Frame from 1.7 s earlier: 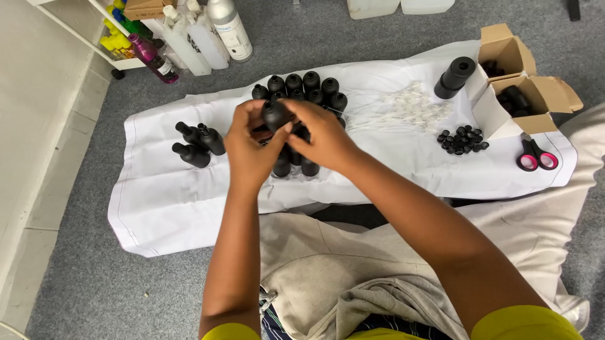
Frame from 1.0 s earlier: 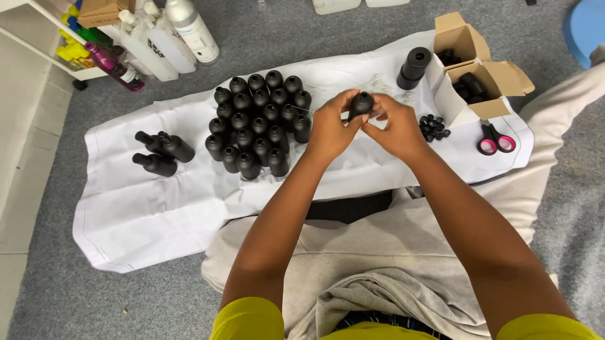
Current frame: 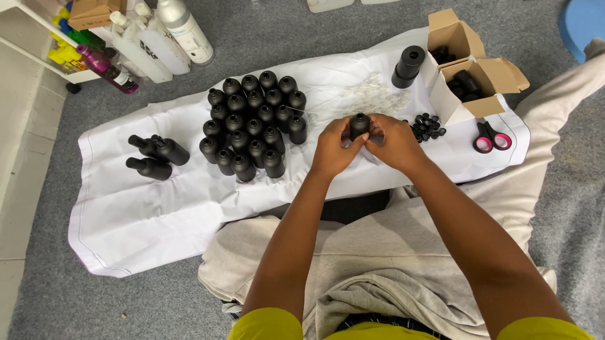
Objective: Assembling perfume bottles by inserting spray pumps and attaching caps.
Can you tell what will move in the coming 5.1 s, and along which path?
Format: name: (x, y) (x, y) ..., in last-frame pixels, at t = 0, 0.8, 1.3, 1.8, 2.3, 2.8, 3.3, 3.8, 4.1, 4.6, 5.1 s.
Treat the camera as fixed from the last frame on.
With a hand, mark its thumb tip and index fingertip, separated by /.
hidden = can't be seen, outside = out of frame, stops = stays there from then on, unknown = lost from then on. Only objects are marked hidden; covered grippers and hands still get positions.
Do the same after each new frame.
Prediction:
black perfume bottle: (359, 127) (359, 127) (358, 127) (357, 128) (356, 127) (356, 126) (357, 126) (356, 126) (356, 126) (355, 126) (344, 121)
white spray pump with dip tube: hidden hidden hidden hidden hidden (431, 38) (427, 31) (407, 39) (403, 42) (374, 70) (358, 66)
left hand: (367, 136)/(356, 118) (366, 141)/(354, 118) (365, 140)/(352, 119) (366, 138)/(352, 119) (363, 138)/(352, 120) (363, 137)/(352, 119) (364, 137)/(353, 119) (363, 137)/(352, 119) (364, 138)/(352, 119) (362, 139)/(352, 118) (352, 131)/(339, 111)
right hand: (365, 142)/(366, 119) (412, 96)/(408, 95) (382, 93)/(381, 88) (382, 88)/(380, 87) (403, 72)/(390, 66) (430, 43)/(423, 30) (425, 31)/(431, 21) (403, 45)/(408, 33) (399, 47)/(404, 37) (373, 76)/(376, 70) (356, 73)/(357, 62)

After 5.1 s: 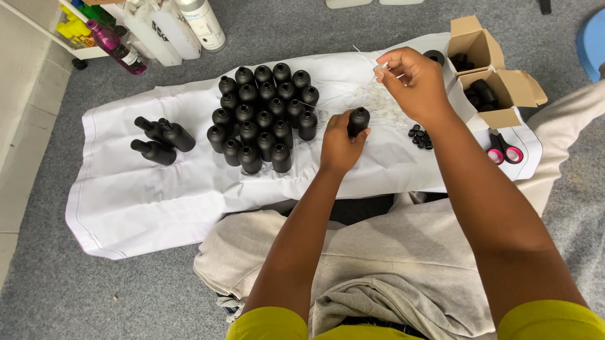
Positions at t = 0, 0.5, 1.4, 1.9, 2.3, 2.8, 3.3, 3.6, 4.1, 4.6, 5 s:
white spray pump with dip tube: (381, 67) (380, 72) (379, 79) (375, 81) (369, 85) (373, 84) (371, 86) (366, 94) (369, 92) (368, 93) (365, 96)
right hand: (378, 74)/(380, 63) (376, 79)/(376, 66) (379, 81)/(373, 71) (375, 83)/(370, 73) (371, 87)/(366, 78) (371, 86)/(367, 76) (372, 87)/(367, 78) (367, 95)/(361, 86) (368, 94)/(364, 84) (367, 95)/(362, 85) (364, 98)/(360, 88)

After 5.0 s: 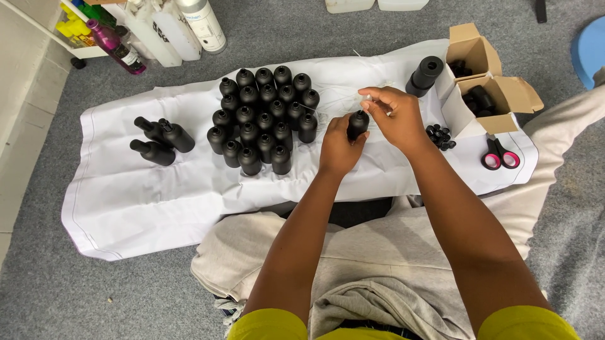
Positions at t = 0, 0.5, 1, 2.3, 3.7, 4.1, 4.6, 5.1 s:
right hand: (364, 101)/(360, 91) (364, 103)/(359, 93) (364, 104)/(360, 94) (362, 106)/(358, 96) (362, 107)/(357, 96) (361, 109)/(357, 98) (363, 110)/(357, 100) (363, 112)/(354, 103)

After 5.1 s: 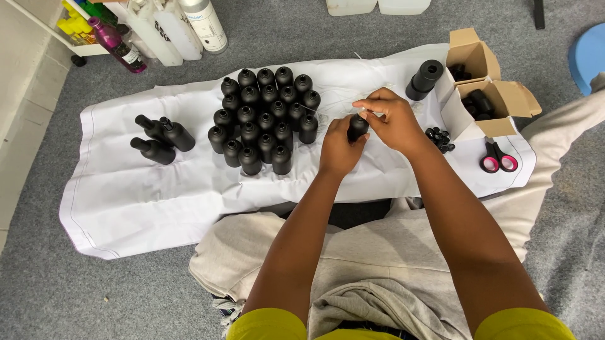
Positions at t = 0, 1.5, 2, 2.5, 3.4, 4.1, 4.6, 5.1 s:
left hand: (366, 137)/(353, 116) (366, 136)/(352, 116) (364, 122)/(357, 100) (363, 113)/(359, 104) (364, 116)/(360, 106) stops
right hand: (364, 114)/(355, 105) (365, 113)/(362, 104) stops

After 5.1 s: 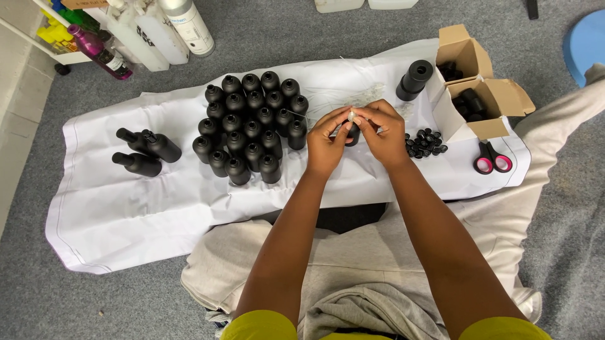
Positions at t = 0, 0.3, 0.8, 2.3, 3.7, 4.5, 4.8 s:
left hand: (350, 121)/(352, 108) (350, 121)/(350, 105) (353, 123)/(352, 109) (344, 119)/(348, 116) (349, 121)/(349, 119) (358, 128)/(352, 115) (364, 134)/(354, 114)

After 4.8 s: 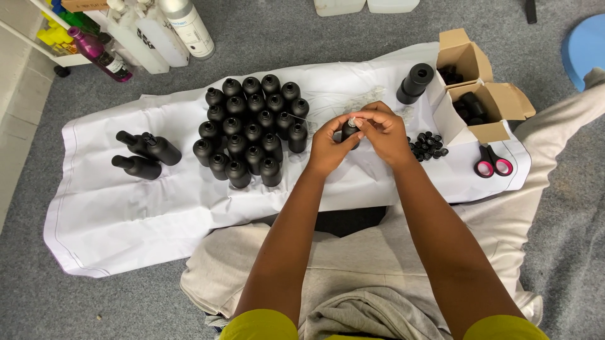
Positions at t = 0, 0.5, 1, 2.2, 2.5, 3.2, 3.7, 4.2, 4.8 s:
left hand: (366, 135)/(356, 116) (363, 135)/(356, 115) (366, 134)/(359, 112) (363, 131)/(355, 113) (357, 123)/(351, 111) (354, 125)/(352, 114) (358, 124)/(358, 111) (353, 123)/(355, 116) (353, 122)/(354, 113)
right hand: (356, 119)/(352, 111) (352, 122)/(353, 114) (364, 112)/(361, 121) (365, 113)/(358, 111) (367, 117)/(359, 111) (362, 121)/(357, 114) stops

